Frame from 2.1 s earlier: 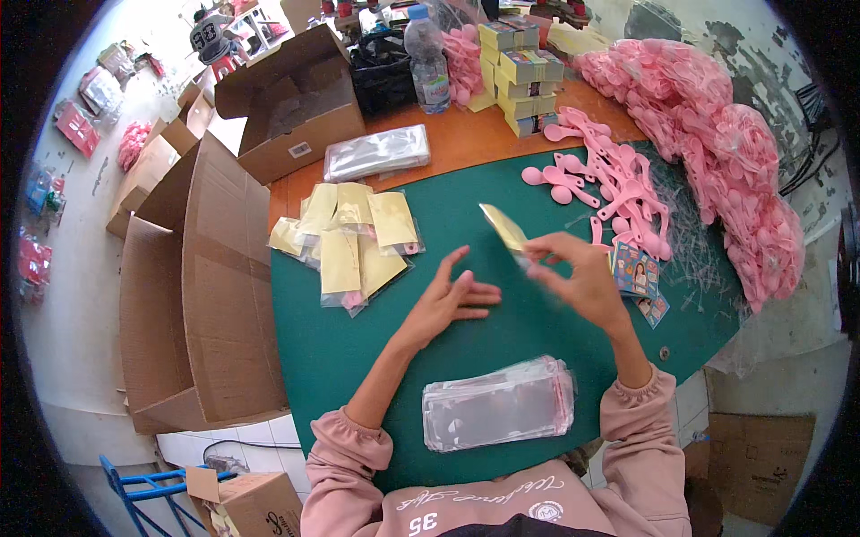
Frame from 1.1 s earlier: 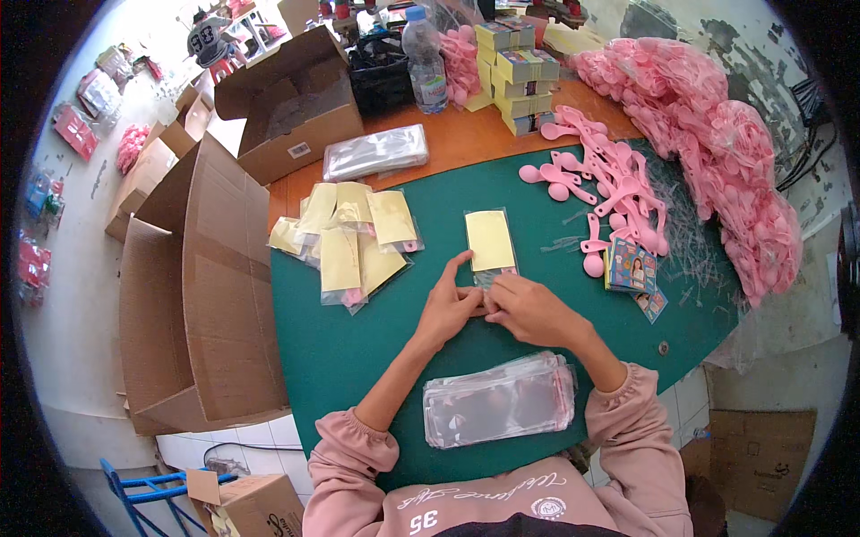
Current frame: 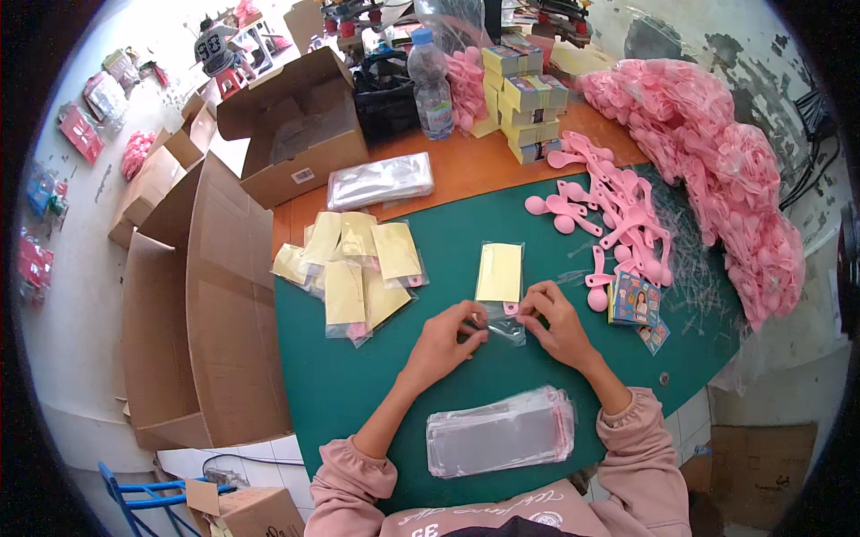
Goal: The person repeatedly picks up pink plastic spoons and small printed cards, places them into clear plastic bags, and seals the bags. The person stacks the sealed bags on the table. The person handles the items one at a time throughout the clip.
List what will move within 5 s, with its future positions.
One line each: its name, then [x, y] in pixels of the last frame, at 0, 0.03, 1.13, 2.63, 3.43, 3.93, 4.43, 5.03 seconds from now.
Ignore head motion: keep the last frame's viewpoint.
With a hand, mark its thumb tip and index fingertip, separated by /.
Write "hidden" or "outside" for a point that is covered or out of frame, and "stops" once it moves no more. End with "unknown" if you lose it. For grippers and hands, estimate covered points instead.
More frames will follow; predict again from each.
clear packet with yellow-backed card and pink spoon: [500, 282] [500, 282] [494, 286] [414, 232] stops
pink plastic spoon: hidden hidden hidden [586, 311] [556, 371] [554, 314] [510, 352] [479, 353]
clear plastic bag: hidden hidden hidden [514, 410] [510, 416] [496, 373] [509, 350] [500, 334]
left hand: [479, 331]/[482, 318] [479, 331]/[482, 317] [479, 317]/[475, 312] [518, 384]/[519, 372] [523, 393]/[527, 385] [513, 344]/[514, 333] [513, 322]/[525, 335] [497, 305]/[515, 310]
right hand: [523, 321]/[523, 310] [524, 321]/[523, 310] [520, 312]/[521, 294] [609, 270]/[606, 258] [556, 332]/[554, 325] [588, 283]/[589, 271] [550, 317]/[548, 307] [663, 292]/[673, 287]

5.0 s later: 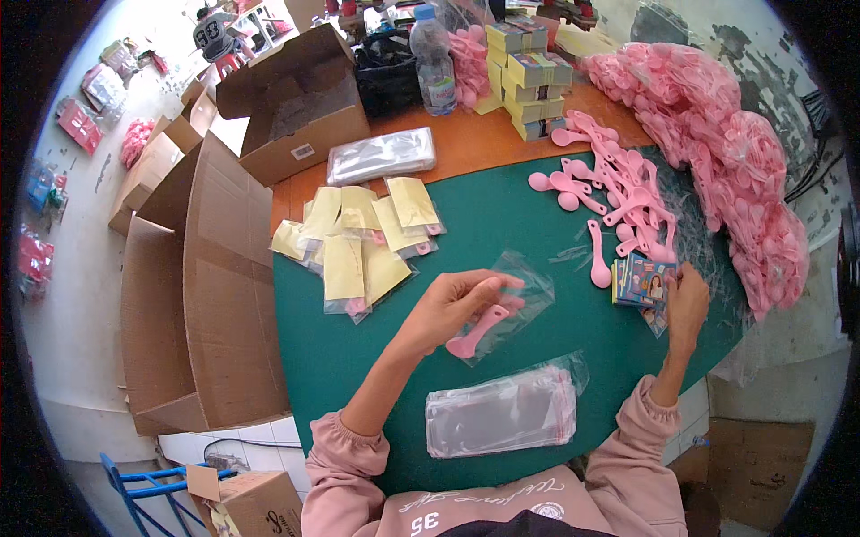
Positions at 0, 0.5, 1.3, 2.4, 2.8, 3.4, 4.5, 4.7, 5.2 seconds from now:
pink plastic spoon: [481, 329] [489, 344] [525, 316] [523, 283] [522, 272] hidden [516, 276] [524, 273] [523, 270]
clear plastic bag: [503, 309] [517, 328] [532, 305] [511, 256] [509, 259] [512, 253] stops
printed card with yellow back: [646, 281] [563, 308] [529, 298] [509, 243] stops
left hand: [500, 279]/[518, 285] [515, 302]/[520, 312] [490, 326]/[504, 272] [495, 302]/[486, 271] [489, 291]/[479, 263] [493, 295]/[499, 280] [490, 292]/[491, 271] [492, 291]/[501, 284] [484, 288]/[495, 282]
right hand: [668, 274]/[678, 269] [593, 297]/[593, 286] [554, 300]/[571, 294] [507, 326]/[509, 315] [546, 309]/[554, 300] [506, 323]/[507, 312] [530, 315]/[537, 308] [609, 230]/[611, 224] [525, 291]/[527, 274]

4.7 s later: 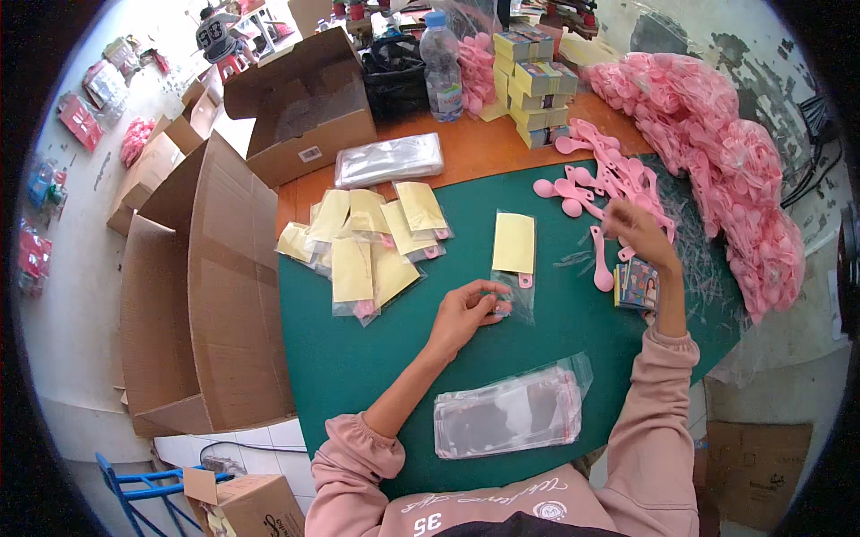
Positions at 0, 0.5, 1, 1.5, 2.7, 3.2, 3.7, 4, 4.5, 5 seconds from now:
clear plastic bag: [513, 260] [512, 257] [510, 257] [502, 259] [493, 261] [490, 260] [397, 210] [379, 218] stops
printed card with yellow back: [513, 243] [512, 242] [509, 251] [501, 253] [492, 254] [490, 255] [396, 204] [377, 212] stops
pink plastic spoon: [601, 260] [601, 260] [601, 260] [601, 260] [601, 260] [601, 260] [601, 260] [601, 260] [611, 242] [609, 283]
clear plastic bag: hidden hidden hidden hidden hidden hidden hidden hidden [516, 400] [521, 344]
left hand: [495, 296]/[503, 289] [487, 293]/[498, 288] [496, 296]/[494, 284] [491, 290]/[482, 287] [491, 293]/[486, 273] [491, 294]/[486, 273] [384, 245]/[378, 217] [516, 356]/[505, 340] [531, 378]/[533, 366] [532, 332]/[531, 322]
right hand: [608, 236]/[609, 230] [527, 296]/[529, 279] [534, 294]/[536, 288] [525, 280]/[528, 281] [520, 264]/[520, 267] [518, 260]/[522, 260] [597, 230]/[597, 227] [607, 227]/[610, 219] [617, 216]/[618, 205] [641, 255]/[638, 249]

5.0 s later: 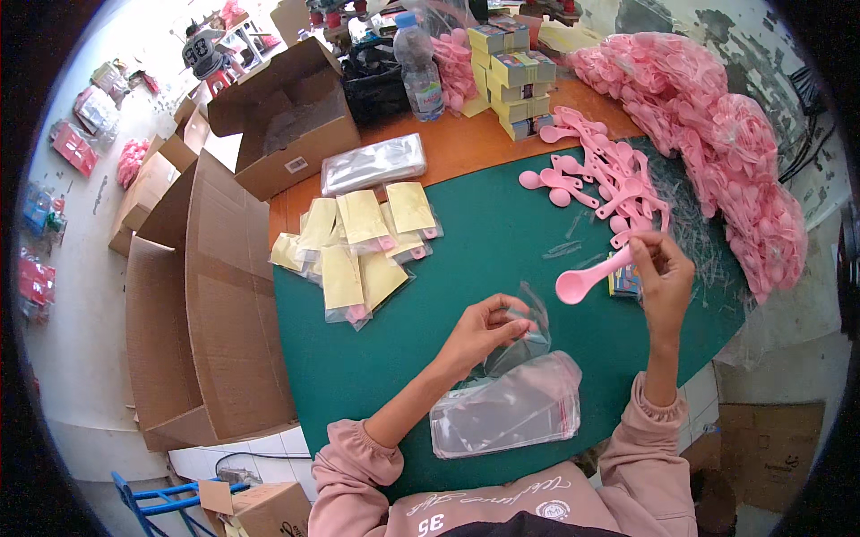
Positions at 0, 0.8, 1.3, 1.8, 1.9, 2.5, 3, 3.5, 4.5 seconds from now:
pink plastic spoon: [595, 273] [585, 284] [573, 286] [567, 283] [564, 286] [558, 286] [537, 301] [498, 313] [496, 344]
clear plastic bag: [517, 338] [511, 344] [500, 349] [501, 345] [502, 343] [503, 342] [521, 320] [513, 290] [516, 330]
left hand: [527, 326]/[527, 316] [528, 322]/[530, 318] [522, 323]/[523, 307] [518, 316]/[521, 300] [519, 313]/[521, 296] [514, 310]/[517, 298] [519, 305]/[528, 307] [503, 277]/[525, 280] [521, 309]/[525, 313]
right hand: [636, 240]/[634, 235] [628, 263]/[630, 258] [616, 260]/[620, 253] [611, 263]/[614, 253] [609, 264]/[612, 255] [598, 264]/[603, 253] [569, 264]/[575, 256] [691, 185]/[658, 186] [558, 323]/[550, 305]

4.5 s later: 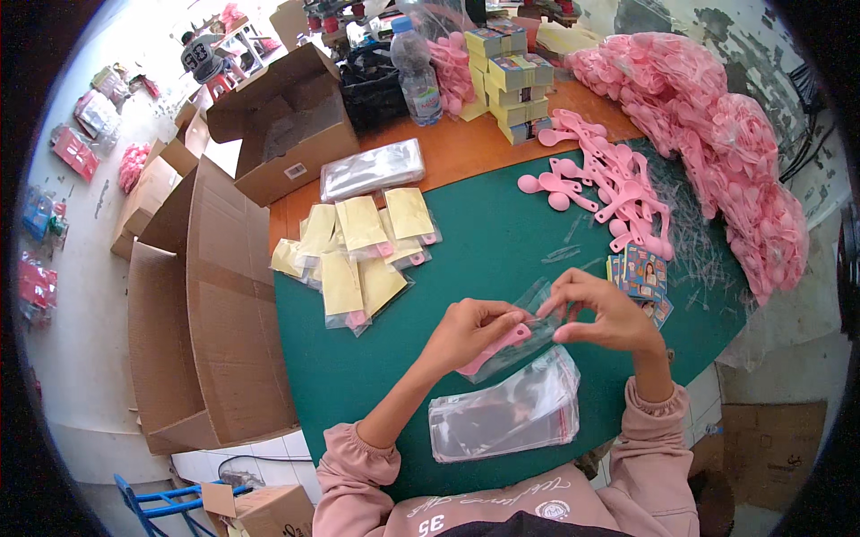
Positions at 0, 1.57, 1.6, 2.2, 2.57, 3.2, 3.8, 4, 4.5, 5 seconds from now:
pink plastic spoon: [493, 349] [493, 342] [492, 341] [498, 349] [498, 352] [526, 320] [504, 273] [502, 272] [502, 272] [498, 278]
clear plastic bag: [513, 336] [509, 326] [508, 325] [517, 332] [514, 338] [534, 309] [491, 254] stops
printed card with yellow back: [642, 271] [642, 271] [642, 271] [639, 254] [571, 313] [526, 303] [488, 238] stops
left hand: [518, 315]/[522, 318] [513, 308]/[521, 312] [513, 306]/[521, 310] [518, 310]/[525, 320] [520, 314]/[527, 321] [494, 328]/[502, 283] [480, 295]/[474, 270] [476, 310]/[458, 274] [473, 309]/[450, 266] [469, 298]/[486, 278]
right hand: [554, 329]/[547, 310] [660, 237]/[671, 232] [659, 249]/[672, 245] [664, 256]/[668, 246] [599, 296]/[599, 287] [547, 307]/[557, 299] [516, 311]/[512, 281] [505, 320]/[500, 302] [483, 321]/[486, 309] [610, 215]/[607, 200]

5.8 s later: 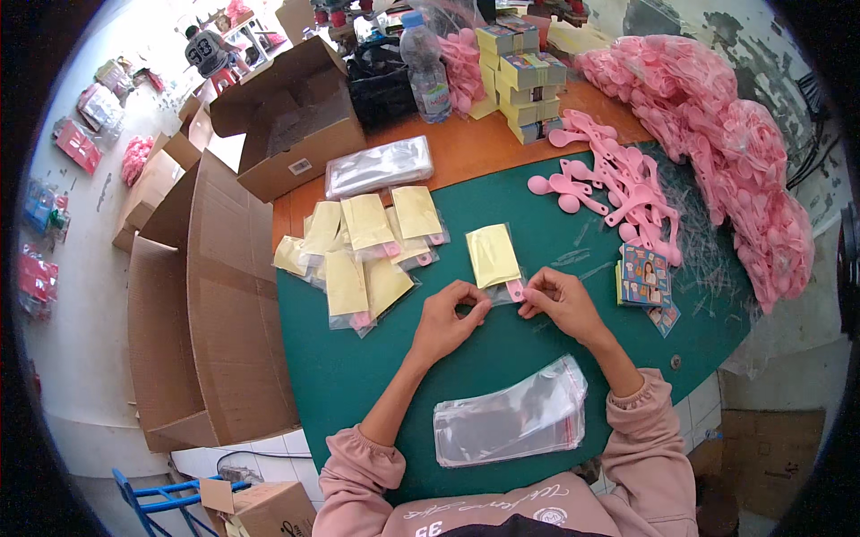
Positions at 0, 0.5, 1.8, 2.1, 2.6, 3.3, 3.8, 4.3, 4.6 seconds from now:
pink plastic spoon: [515, 287] [512, 287] [392, 243] stops
clear plastic bag: [494, 263] [491, 261] [367, 221] stops
printed card with yellow back: [493, 255] [490, 252] [364, 216] stops
pink plastic spoon: [576, 195] [576, 195] [576, 195] [575, 188] [582, 302] [596, 318] [594, 318] [578, 331] [592, 322]
clear plastic bag: hidden hidden [511, 413] [518, 400] [533, 377] [521, 361] [527, 359] [530, 357] [522, 357]
left hand: [487, 305]/[484, 300] [480, 296]/[479, 283] [533, 380]/[527, 366] [530, 381]/[526, 368] [537, 349]/[540, 343] [526, 338]/[524, 330] [528, 337]/[528, 322] [531, 327]/[538, 321] [528, 323]/[533, 318]
right hand: [524, 295]/[526, 296] [522, 289]/[521, 278] [590, 198]/[591, 191] [577, 186]/[579, 177] [603, 292]/[590, 274] [611, 297]/[634, 272] [614, 299]/[637, 278] [595, 301]/[619, 278] [618, 297]/[644, 283]

